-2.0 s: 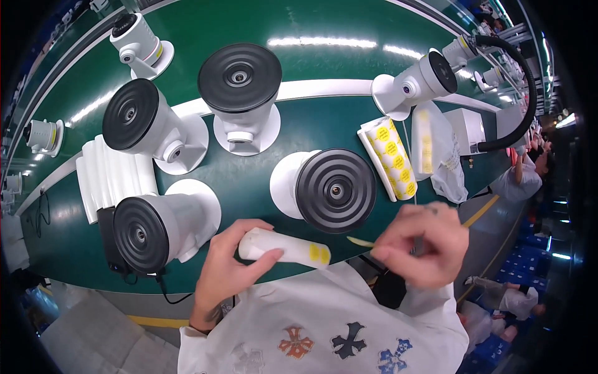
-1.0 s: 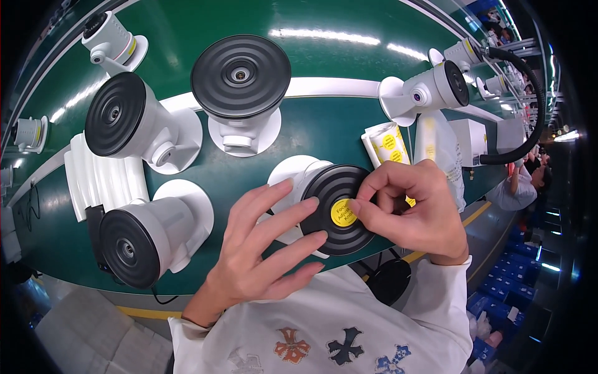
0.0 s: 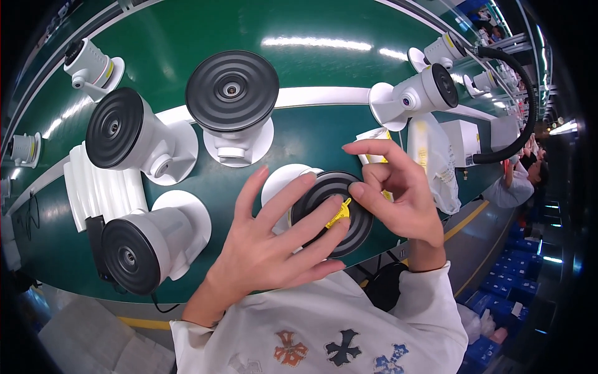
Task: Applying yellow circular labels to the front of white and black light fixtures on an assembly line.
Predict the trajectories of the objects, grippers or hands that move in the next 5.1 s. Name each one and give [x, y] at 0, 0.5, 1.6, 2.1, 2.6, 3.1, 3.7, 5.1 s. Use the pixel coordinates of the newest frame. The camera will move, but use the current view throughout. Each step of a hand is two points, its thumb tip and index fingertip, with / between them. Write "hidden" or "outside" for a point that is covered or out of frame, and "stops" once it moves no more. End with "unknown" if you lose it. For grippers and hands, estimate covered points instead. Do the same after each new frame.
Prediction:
white and black light fixture: [319, 209] [319, 209] [356, 254] [351, 244] [342, 236] [369, 158] [255, 17] [192, 35]
white and black light fixture: [439, 52] [439, 52] [439, 52] [439, 52] [439, 52] [439, 52] [439, 52] [304, 222]
curled white label backing sheet: [292, 245] [292, 245] [292, 245] [292, 245] [292, 245] [292, 245] [291, 228] [287, 300]
round yellow label: [338, 214] [336, 213] [433, 254] [431, 212] hidden hidden hidden hidden
left hand: [337, 261]/[340, 226] [335, 250]/[337, 223] [244, 238]/[278, 163] [252, 223]/[286, 172] [285, 196]/[304, 179] [271, 190]/[288, 161] [281, 225]/[271, 208] [286, 299]/[266, 271]
right hand: [352, 191]/[348, 152] [351, 190]/[343, 153] [398, 307]/[407, 203] [434, 297]/[379, 154] [326, 268]/[342, 215] [407, 154]/[406, 88] [244, 12]/outside [328, 248]/[305, 182]

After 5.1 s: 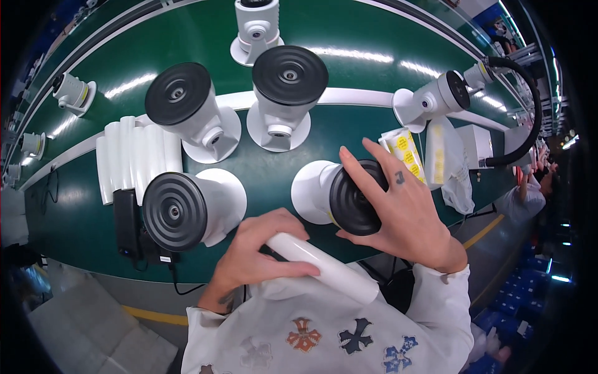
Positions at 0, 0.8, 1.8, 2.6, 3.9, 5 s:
white and black light fixture: [340, 194] [347, 194] [347, 194] [347, 194] [347, 190] [388, 214]
curled white label backing sheet: [322, 266] [314, 267] [304, 254] stops
round yellow label: hidden [358, 273] [362, 205] [363, 204] [360, 201] [449, 203]
left hand: [316, 271]/[302, 241] [311, 270]/[304, 253] [297, 225]/[293, 212] [343, 252]/[347, 229] [361, 238]/[361, 207] [295, 180]/[341, 165]
right hand: [358, 225]/[345, 156] [349, 274]/[347, 254] [371, 208]/[379, 200] [372, 198]/[384, 194] [372, 207]/[380, 149] [436, 198]/[386, 163]

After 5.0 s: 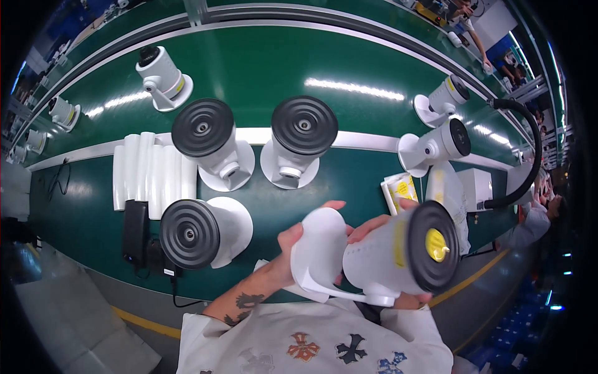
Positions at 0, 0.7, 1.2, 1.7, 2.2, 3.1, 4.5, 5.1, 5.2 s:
white and black light fixture: [376, 254] [360, 238] [363, 85] [311, 72] stops
white and black light fixture: [441, 100] [441, 100] [441, 100] [441, 100] [413, 83] [351, 222] stops
curled white label backing sheet: [290, 284] [290, 284] [304, 283] [304, 281] [315, 288] [319, 300] [301, 278] [308, 279] [308, 279]
round yellow label: hidden hidden hidden hidden hidden [365, 319] [358, 290] [368, 235] [369, 234]
left hand: [297, 217]/[341, 205] [305, 203]/[325, 196] [300, 283]/[306, 254] [289, 292]/[288, 274] [303, 301]/[302, 281] [305, 284]/[288, 287] [322, 288]/[315, 273] [330, 268]/[332, 253] [335, 265]/[347, 245]
right hand: [422, 241]/[381, 207] [377, 266]/[372, 220] [359, 88]/[355, 61] [399, 72]/[411, 38] [436, 89]/[444, 39] [382, 263]/[394, 208] [379, 299]/[379, 294] [380, 229]/[386, 227] [380, 228]/[387, 226]

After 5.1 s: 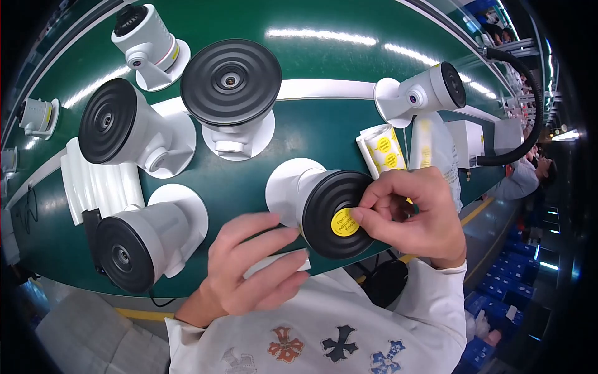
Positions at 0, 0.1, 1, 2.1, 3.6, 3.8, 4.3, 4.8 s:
white and black light fixture: [322, 207] [322, 207] [322, 207] [331, 203] [343, 242] [351, 218] [323, 24] [271, 11]
curled white label backing sheet: [278, 263] [278, 263] [278, 263] [278, 263] [278, 263] [278, 263] [272, 258] [280, 282]
round yellow label: [345, 222] [347, 220] [347, 215] [350, 206] hidden hidden hidden hidden
left hand: [300, 266]/[299, 253] [306, 261]/[317, 242] [333, 263]/[341, 233] [344, 249]/[356, 221] [306, 259]/[301, 184] [273, 241]/[280, 158] [253, 273]/[248, 247] [270, 299]/[269, 270]
right hand: [361, 214]/[369, 210] [362, 212]/[371, 209] [362, 212]/[367, 198] [370, 246]/[345, 138] [349, 264]/[337, 211] [387, 243]/[386, 169] [316, 14]/outside [263, 146]/[224, 19]

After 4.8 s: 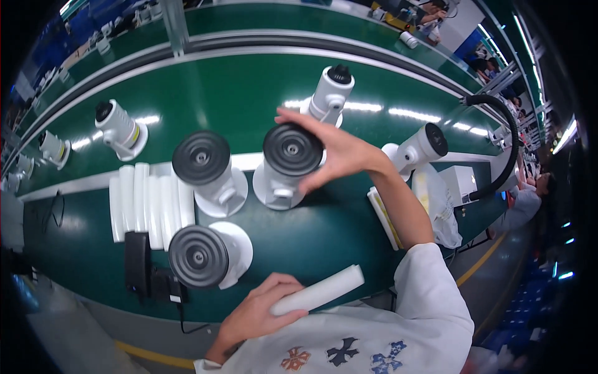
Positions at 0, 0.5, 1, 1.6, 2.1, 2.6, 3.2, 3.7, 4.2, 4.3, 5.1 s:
white and black light fixture: [288, 165] [335, 224] [342, 230] stops
curled white label backing sheet: [316, 292] [343, 298] [347, 311] [340, 310] [343, 292] [339, 293] [342, 280] stops
round yellow label: hidden hidden hidden hidden hidden [368, 290] [356, 237] stops
left hand: [305, 314]/[304, 288] [310, 305]/[322, 280] [325, 322]/[329, 299] [330, 323]/[328, 299] [337, 318]/[337, 301] [326, 311]/[321, 291] [312, 300]/[312, 292] [337, 279]/[340, 257] [343, 277]/[344, 254] [346, 278]/[348, 253] [352, 277]/[353, 250]
right hand: [305, 193]/[283, 106] [332, 241]/[369, 171] [386, 337]/[386, 303] [399, 344]/[398, 335] [353, 313]/[350, 298] [370, 300]/[375, 290] [367, 229]/[373, 228] [367, 229]/[374, 229] unknown

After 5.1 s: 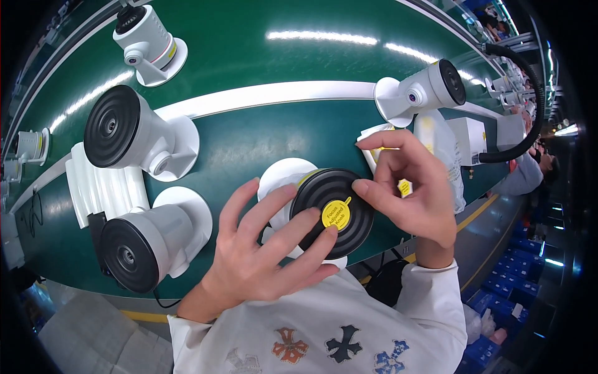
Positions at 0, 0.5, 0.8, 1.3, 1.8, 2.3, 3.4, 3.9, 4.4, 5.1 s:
white and black light fixture: [318, 208] [318, 208] [318, 210] [355, 228] [366, 224] [332, 282] [304, 188] [280, 12] [245, 10] [245, 10]
white and black light fixture: [420, 93] [420, 93] [420, 93] [420, 93] [420, 93] [420, 93] [420, 93] [420, 93] [420, 93] [311, 190]
curled white label backing sheet: [306, 253] [306, 253] [306, 253] [306, 253] [306, 253] [306, 253] [306, 253] [306, 255] [287, 251] [271, 336]
round yellow label: [336, 215] [344, 204] [335, 210] [333, 226] [330, 241] [327, 256] hidden hidden hidden hidden
left hand: [330, 267]/[331, 234] [345, 250]/[346, 217] [339, 241]/[331, 221] [246, 231]/[248, 140] [238, 239]/[271, 147] [273, 322]/[310, 267] [208, 211]/[258, 153] [290, 239]/[280, 204] [254, 237]/[242, 221] [262, 318]/[260, 259]
right hand: [356, 189]/[360, 156] [354, 186]/[350, 148] [354, 237]/[343, 144] [405, 281]/[385, 151] [463, 237]/[366, 134] [378, 263]/[320, 250] [361, 206]/[311, 125] [259, 11]/outside [445, 95]/[492, 90] [315, 233]/[406, 150]

